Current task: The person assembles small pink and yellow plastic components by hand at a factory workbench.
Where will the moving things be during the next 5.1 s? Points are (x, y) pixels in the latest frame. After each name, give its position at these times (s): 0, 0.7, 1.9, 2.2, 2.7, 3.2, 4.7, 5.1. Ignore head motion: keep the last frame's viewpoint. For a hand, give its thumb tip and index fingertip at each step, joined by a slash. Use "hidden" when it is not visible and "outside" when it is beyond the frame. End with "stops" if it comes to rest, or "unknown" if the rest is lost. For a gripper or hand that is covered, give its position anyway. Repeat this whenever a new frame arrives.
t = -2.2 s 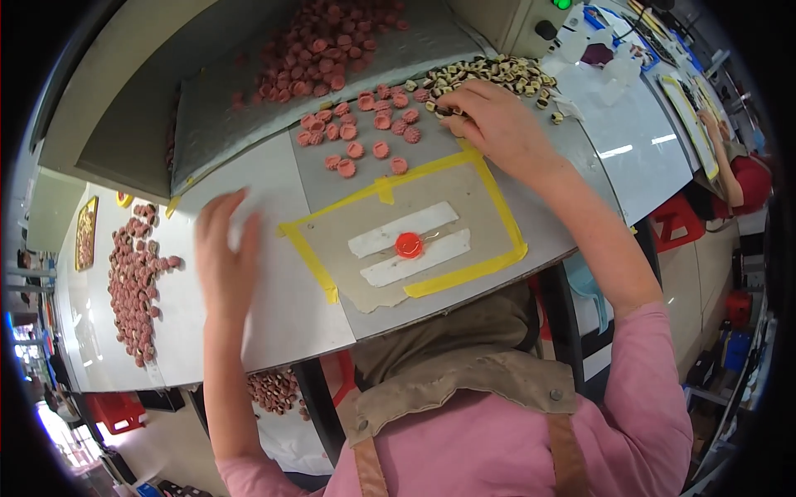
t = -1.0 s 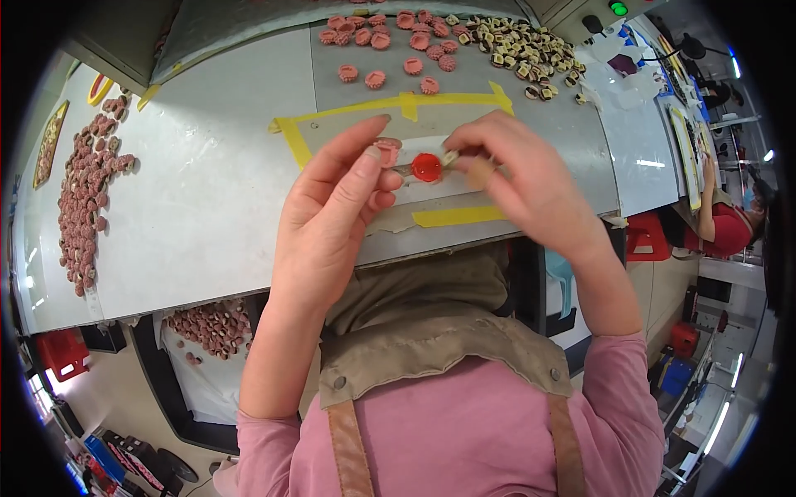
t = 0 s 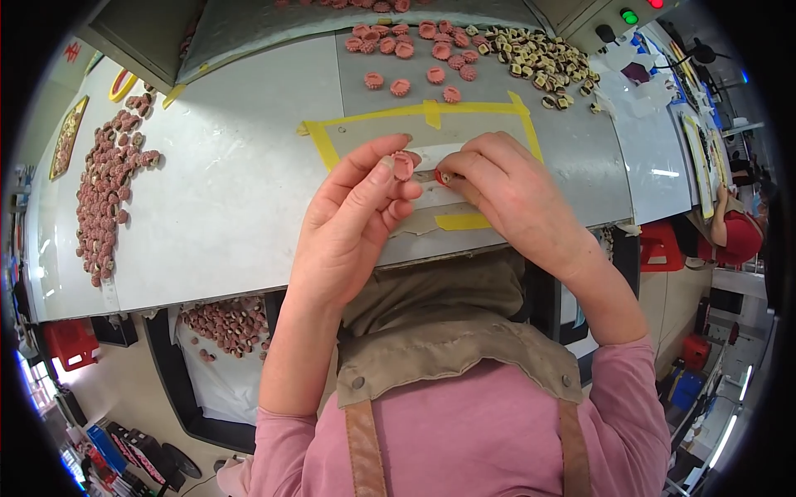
translucent glue bottle: hidden hidden hidden hidden (687, 112) (687, 112) (632, 84) (626, 79)
pink ridged plastic cap: (402, 165) (427, 175) (432, 191) hidden hidden hidden hidden hidden
left hand: (380, 167)/(398, 136) (414, 173)/(418, 145) (438, 204)/(417, 149) (207, 140)/(203, 135) (557, 297)/(608, 152) unknown
right hand: (461, 183)/(454, 166) (462, 178)/(452, 157) (442, 210)/(442, 171) (447, 217)/(448, 180) (556, 179)/(554, 162) (540, 183)/(537, 168) (613, 88)/(628, 91) (609, 83)/(619, 85)

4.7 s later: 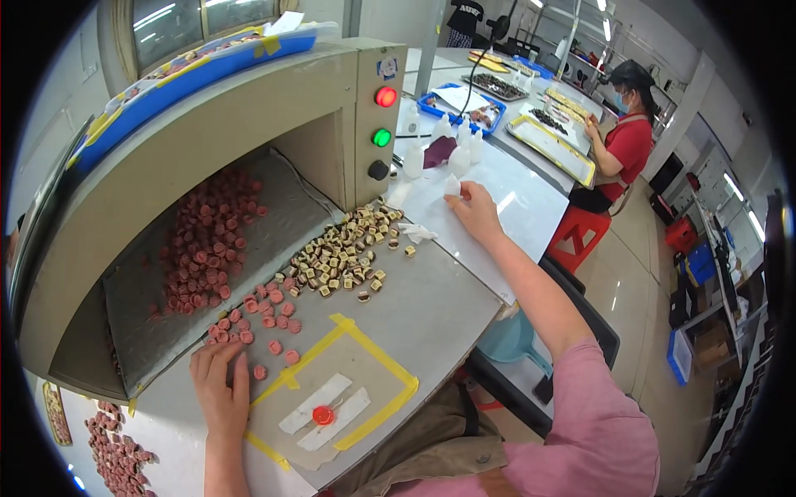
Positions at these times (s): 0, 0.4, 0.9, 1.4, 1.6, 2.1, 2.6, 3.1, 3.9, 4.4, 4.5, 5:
translucent glue bottle: (453, 189) (446, 188) (360, 359) (330, 422) (327, 419) (394, 328) (457, 188) (463, 190) hidden hidden hidden hidden
pink ridged plastic cap: (260, 372) (260, 372) (260, 372) (260, 372) (260, 372) (260, 372) (260, 372) (265, 392) (273, 422) (291, 426) (289, 428) (310, 421)
yellow and brown plastic piece: hidden hidden hidden hidden hidden hidden hidden (405, 242) (385, 333) (378, 348) (357, 383) (342, 409)
left hand: (242, 365)/(238, 350) (256, 381)/(249, 375) (251, 365)/(248, 355) (254, 386)/(248, 380) (249, 375)/(244, 367) (240, 361)/(239, 352) (234, 356)/(233, 346) (210, 348)/(209, 331) (259, 440)/(258, 411) (283, 449)/(272, 423) (286, 448)/(273, 423) (308, 448)/(294, 424)
right hand: (444, 201)/(458, 187) (438, 200)/(449, 188) (387, 350)/(376, 325) (373, 416)/(356, 393) (372, 414)/(353, 392) (406, 340)/(396, 316) (451, 193)/(461, 179) (415, 259)/(412, 249) (400, 333)/(388, 328) (386, 350)/(375, 343) (370, 380)/(356, 375) (358, 407)/(344, 403)

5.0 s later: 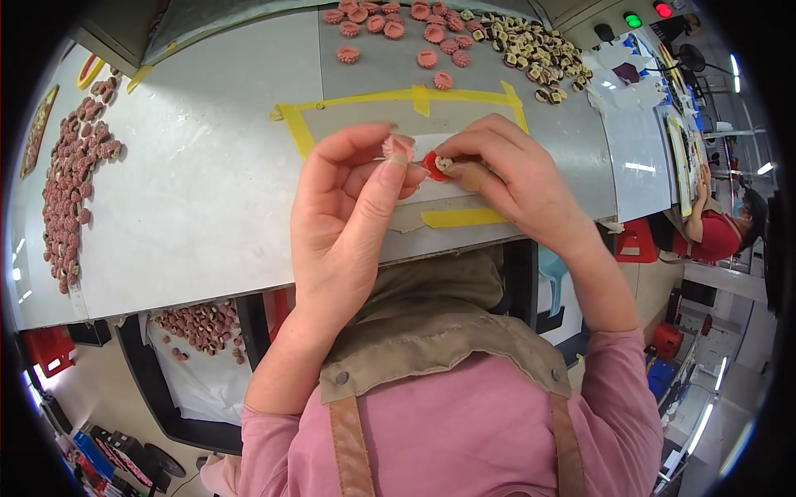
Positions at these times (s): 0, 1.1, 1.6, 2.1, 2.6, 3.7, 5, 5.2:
pink ridged plastic cap: (398, 149) (426, 200) hidden hidden hidden hidden hidden hidden
yellow and brown plastic piece: (443, 163) (441, 203) hidden hidden hidden hidden hidden hidden
pink ridged plastic cap: (348, 55) (348, 55) (348, 55) (347, 57) hidden (364, 139) (435, 187) (445, 194)
yellow and brown plastic piece: hidden hidden hidden (517, 52) (499, 122) (476, 123) (446, 189) (452, 198)
left hand: (396, 171)/(392, 129) (442, 213)/(424, 144) (293, 153)/(292, 119) (332, 83)/(336, 56) (341, 56)/(350, 41) (338, 145)/(361, 111) (423, 192)/(412, 133) (444, 213)/(408, 122)
right hand: (462, 174)/(454, 156) (438, 205)/(440, 179) (489, 150)/(495, 116) (500, 72)/(498, 57) (490, 142)/(486, 120) (493, 133)/(487, 116) (435, 206)/(446, 162) (432, 212)/(441, 176)

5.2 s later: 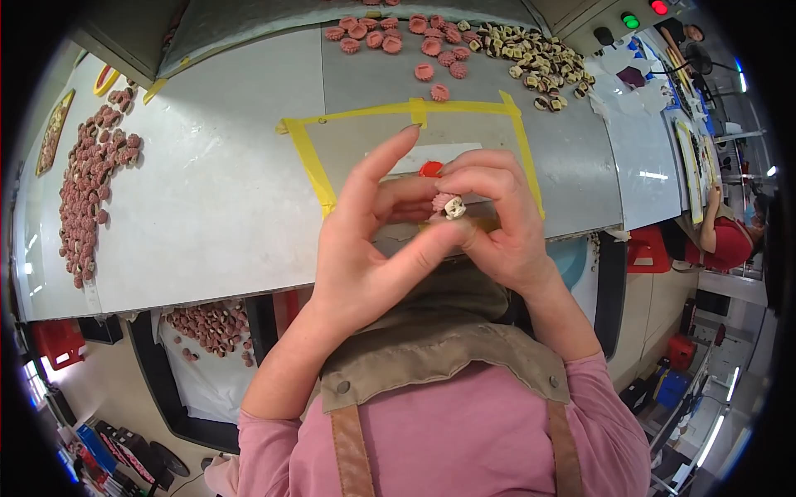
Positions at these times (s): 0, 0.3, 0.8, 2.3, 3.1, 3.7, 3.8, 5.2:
pink ridged plastic cap: (443, 203) (432, 203) hidden (138, 190) stops
yellow and brown plastic piece: (454, 207) (439, 208) hidden (143, 190) stops
pink ridged plastic cap: (439, 92) (439, 92) (439, 92) (369, 160) (365, 162) (412, 172) (411, 176) hidden
yellow and brown plastic piece: hidden hidden (514, 70) (501, 124) (430, 175) (428, 173) (427, 178) hidden
left hand: (447, 222)/(411, 133) (447, 221)/(422, 148) (202, 136)/(203, 114) (341, 158)/(372, 130) (350, 166)/(368, 133) (404, 189)/(406, 155) (404, 193)/(408, 161) (258, 155)/(259, 133)
right hand: (436, 221)/(444, 186) (434, 215)/(443, 188) (522, 77)/(521, 61) (515, 136)/(509, 121) (446, 183)/(438, 165) (442, 189)/(435, 163) (435, 195)/(434, 166) (516, 145)/(523, 118)

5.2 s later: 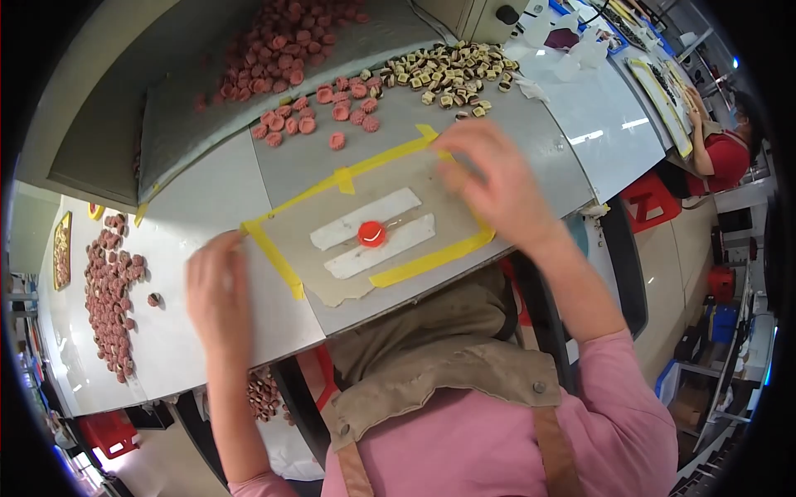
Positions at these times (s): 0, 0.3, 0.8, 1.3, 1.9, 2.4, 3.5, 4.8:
pink ridged plastic cap: (337, 140) (337, 140) (322, 186) (307, 244) (310, 249) (327, 251) (361, 266) hidden
yellow and brown plastic piece: (461, 116) (458, 116) (429, 169) (424, 179) (370, 229) (361, 237) (352, 273) hidden
left hand: (234, 259)/(228, 241) (220, 220)/(211, 198) (286, 171)/(297, 166) (287, 254)/(299, 223) (283, 264)/(297, 229) (305, 268)/(312, 236) (366, 281)/(329, 227) (281, 162)/(277, 145)
right hand: (440, 177)/(437, 149) (472, 124)/(463, 110) (444, 168)/(431, 159) (443, 179)/(429, 166) (394, 223)/(384, 209) (381, 244)/(374, 228) (364, 277)/(351, 256) (429, 157)/(415, 142)

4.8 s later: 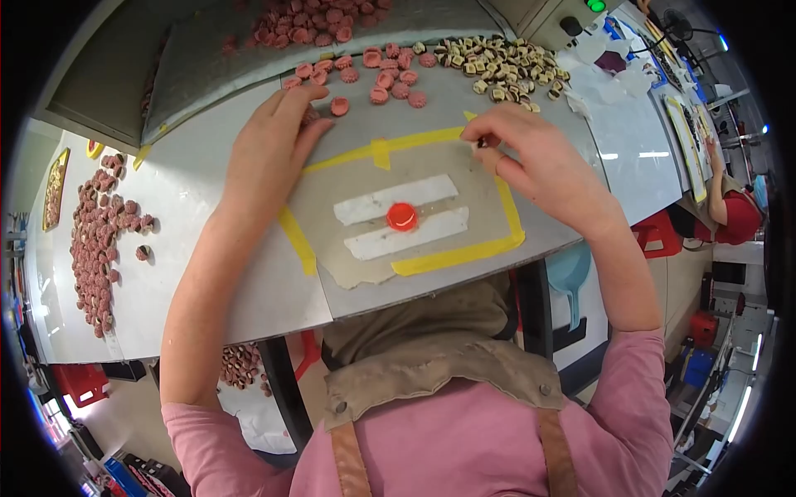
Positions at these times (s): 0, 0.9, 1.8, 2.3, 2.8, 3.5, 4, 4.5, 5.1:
pink ridged plastic cap: (308, 117) (341, 231) (366, 237) (386, 252) (391, 250) hidden hidden hidden hidden
yellow and brown plastic piece: (481, 143) (439, 176) (398, 228) (396, 255) (400, 252) hidden hidden hidden hidden
pink ridged plastic cap: (340, 107) (340, 107) (340, 107) (340, 107) (340, 107) (340, 107) (290, 161) (349, 213) (341, 220)
yellow and brown plastic piece: hidden hidden hidden hidden hidden (448, 59) (459, 151) (456, 159) (398, 220)
left hand: (321, 119)/(319, 100) (311, 233)/(339, 200) (356, 247)/(361, 212) (375, 263)/(366, 211) (403, 264)/(371, 208) (297, 117)/(297, 92) (299, 170)/(300, 159) (329, 216)/(349, 192) (316, 234)/(332, 197)
right hand: (486, 151)/(475, 131) (458, 187)/(448, 168) (410, 240)/(399, 215) (390, 278)/(391, 231) (401, 258)/(398, 238) (450, 66)/(446, 49) (475, 161)/(470, 143) (471, 164)/(467, 149) (423, 224)/(404, 206)

